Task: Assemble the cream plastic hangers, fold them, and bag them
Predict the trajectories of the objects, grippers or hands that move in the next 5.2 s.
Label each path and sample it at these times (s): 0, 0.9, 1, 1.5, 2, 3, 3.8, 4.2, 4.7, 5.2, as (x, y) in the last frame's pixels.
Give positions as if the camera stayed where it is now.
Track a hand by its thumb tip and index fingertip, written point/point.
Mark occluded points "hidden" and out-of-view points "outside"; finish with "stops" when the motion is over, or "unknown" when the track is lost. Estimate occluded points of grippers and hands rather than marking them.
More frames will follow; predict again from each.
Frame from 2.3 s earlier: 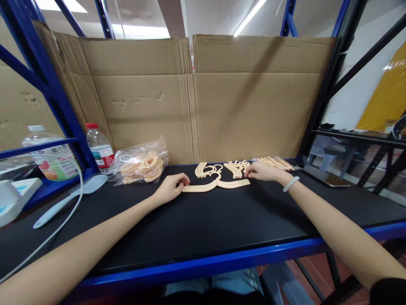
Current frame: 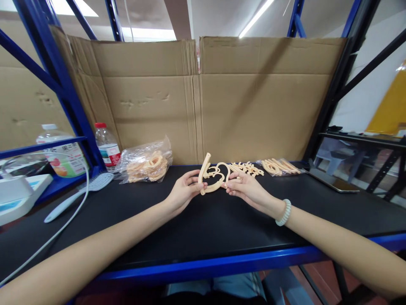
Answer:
cream plastic hanger arm: (204, 169) (200, 190) (202, 192) (202, 197) (202, 194) (199, 182) (195, 184) (196, 187) (195, 189) (197, 190)
cream plastic hanger hook: (225, 169) (226, 178) (227, 178) (227, 179) (228, 179) (221, 180) (211, 177) (210, 182) (209, 187) (209, 188)
cream plastic hanger arm: (235, 170) (235, 170) (235, 170) (235, 170) (235, 170) (236, 169) (231, 164) (221, 167) (228, 172) (228, 178)
left hand: (206, 185)/(203, 173) (218, 200)/(211, 197) (218, 199)/(211, 197) (218, 200)/(213, 201) (221, 201)/(213, 201) (220, 197)/(217, 191) (220, 195)/(214, 192) (220, 199)/(215, 194) (220, 200)/(216, 196) (219, 203)/(217, 199)
right hand: (227, 184)/(228, 177) (222, 192)/(223, 195) (222, 192)/(223, 196) (222, 194)/(224, 196) (221, 194)/(224, 195) (235, 169)/(232, 170) (241, 161)/(236, 162) (230, 182)/(229, 168) (223, 192)/(221, 185) (220, 198)/(218, 193)

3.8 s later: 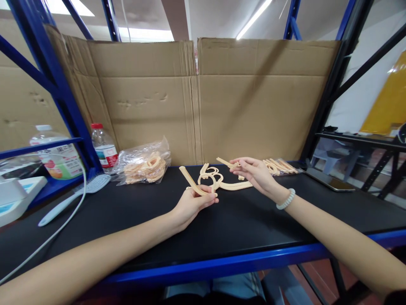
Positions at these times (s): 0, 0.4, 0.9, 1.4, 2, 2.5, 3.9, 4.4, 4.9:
cream plastic hanger arm: (194, 186) (195, 188) (194, 190) (195, 191) (195, 187) (195, 182) (205, 195) (206, 193) (207, 192)
cream plastic hanger hook: (210, 178) (209, 183) (207, 188) (207, 189) (207, 186) (208, 177) (219, 177) stops
cream plastic hanger arm: (229, 164) (219, 167) (226, 173) (227, 178) (224, 183) (227, 176) (234, 192) stops
left hand: (219, 196)/(213, 193) (219, 200)/(213, 195) (219, 201)/(214, 197) (218, 204)/(216, 200) (217, 204)/(212, 200) (218, 195)/(212, 193) (194, 195)/(193, 194) (195, 193)/(195, 192) (196, 194)/(197, 189)
right hand: (239, 162)/(234, 163) (229, 182)/(227, 168) (221, 193)/(220, 186) (219, 199)/(217, 194) (216, 205)/(217, 198) (216, 197)/(218, 191) (243, 191)/(244, 188) stops

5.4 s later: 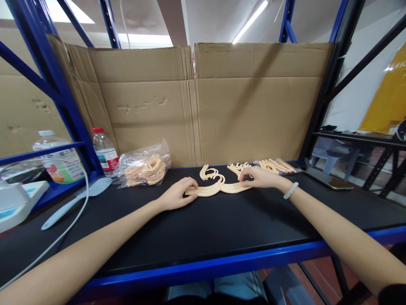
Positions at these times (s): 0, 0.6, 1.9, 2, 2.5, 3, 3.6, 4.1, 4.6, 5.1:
cream plastic hanger arm: (202, 172) (202, 172) (202, 172) (202, 172) (202, 172) (202, 172) (201, 172) (201, 171) (196, 171) (191, 166)
cream plastic hanger hook: (213, 171) (213, 171) (213, 171) (213, 171) (213, 171) (213, 171) (211, 169) (213, 160) (228, 159) (232, 165)
left hand: (196, 195)/(198, 191) (195, 194)/(197, 190) (194, 187)/(196, 189) (193, 187)/(196, 188) (193, 186)/(196, 189) (194, 182)/(197, 182) (204, 170)/(201, 168) (203, 170)/(200, 168) (199, 170)/(197, 168) (193, 171)/(195, 167)
right hand: (243, 185)/(242, 184) (243, 189)/(241, 186) (243, 175)/(244, 180) (243, 175)/(244, 180) (241, 177)/(244, 181) (235, 174)/(234, 176) (208, 172)/(213, 171) (213, 159)/(214, 163) (230, 155)/(230, 160) (237, 160)/(236, 167)

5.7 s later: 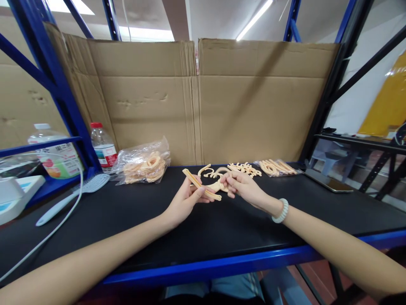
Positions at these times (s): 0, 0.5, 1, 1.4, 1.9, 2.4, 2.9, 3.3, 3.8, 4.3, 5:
cream plastic hanger arm: (200, 186) (194, 193) (194, 199) (195, 199) (195, 202) (193, 190) (195, 185) (196, 185) (195, 185) (194, 184) (191, 190)
cream plastic hanger hook: (224, 172) (226, 174) (223, 178) (223, 179) (222, 186) (223, 178) (217, 179) (216, 178) (216, 179) (215, 178) (209, 184)
cream plastic hanger arm: (234, 169) (234, 169) (234, 169) (234, 169) (234, 169) (234, 169) (234, 169) (234, 169) (235, 163) (225, 164) (230, 176)
left hand: (209, 188)/(202, 185) (214, 200)/(205, 195) (216, 203)/(208, 201) (215, 202)/(207, 202) (216, 203)/(208, 205) (214, 198)/(204, 194) (214, 197)/(205, 191) (214, 196)/(205, 190) (214, 197)/(206, 192) (214, 199)/(205, 193) (215, 201)/(206, 194)
right hand: (224, 177)/(222, 181) (221, 188)/(222, 188) (219, 197)/(217, 197) (220, 197)/(218, 198) (215, 197)/(219, 197) (215, 193)/(219, 195) (229, 172)/(228, 176) (239, 178)/(236, 179) (238, 162)/(235, 164) (230, 178)/(230, 166) (220, 196)/(221, 187)

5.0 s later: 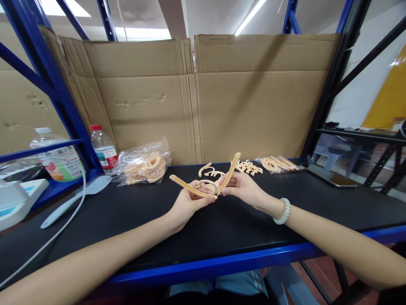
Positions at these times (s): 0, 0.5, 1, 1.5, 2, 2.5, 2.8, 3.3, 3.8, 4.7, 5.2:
cream plastic hanger arm: (191, 189) (191, 189) (192, 189) (192, 186) (190, 188) (185, 181) (201, 186) (206, 195) (207, 187) stops
cream plastic hanger hook: (209, 183) (208, 188) (208, 189) (207, 184) (207, 178) (203, 164) (224, 169) (221, 176) stops
cream plastic hanger arm: (230, 174) (229, 176) (230, 177) (230, 178) (225, 176) (230, 178) (238, 183) (235, 192) (235, 185) stops
left hand: (216, 200)/(207, 193) (216, 201)/(207, 194) (217, 202)/(208, 196) (216, 200)/(205, 195) (215, 199)/(202, 195) (203, 183)/(195, 182) (197, 186)/(193, 183) (195, 194)/(194, 194) (195, 192)/(195, 192) stops
right hand: (220, 195)/(221, 185) (221, 196)/(221, 187) (220, 197)/(221, 189) (219, 198)/(219, 190) (216, 199)/(217, 190) (235, 180)/(235, 175) (249, 182)/(249, 181) (248, 188)/(248, 188) (249, 187)/(249, 187) (251, 184)/(250, 185) (252, 175)/(250, 178)

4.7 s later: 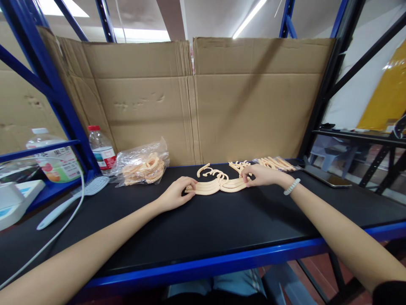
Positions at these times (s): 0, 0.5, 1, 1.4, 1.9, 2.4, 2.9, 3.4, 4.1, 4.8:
cream plastic hanger arm: (202, 169) (202, 169) (202, 169) (202, 169) (202, 169) (200, 170) (196, 162) (192, 173) (195, 193) (194, 192)
cream plastic hanger hook: (208, 171) (208, 171) (208, 171) (208, 171) (208, 171) (206, 170) (207, 160) (216, 171) (226, 181) (222, 183)
left hand: (194, 192)/(195, 192) (194, 190)/(196, 191) (194, 190)/(194, 192) (193, 189)/(194, 190) (192, 181)/(194, 179) (204, 170)/(199, 169) (195, 169)/(195, 166) (205, 182)/(201, 181) (212, 196)/(204, 194) (211, 197)/(205, 195)
right hand: (249, 184)/(248, 185) (250, 176)/(248, 179) (253, 178)/(252, 182) (248, 175)/(248, 180) (233, 169)/(232, 172) (206, 175)/(206, 173) (205, 163)/(203, 164) (221, 173)/(219, 171) (223, 183)/(227, 180) (219, 191)/(220, 190)

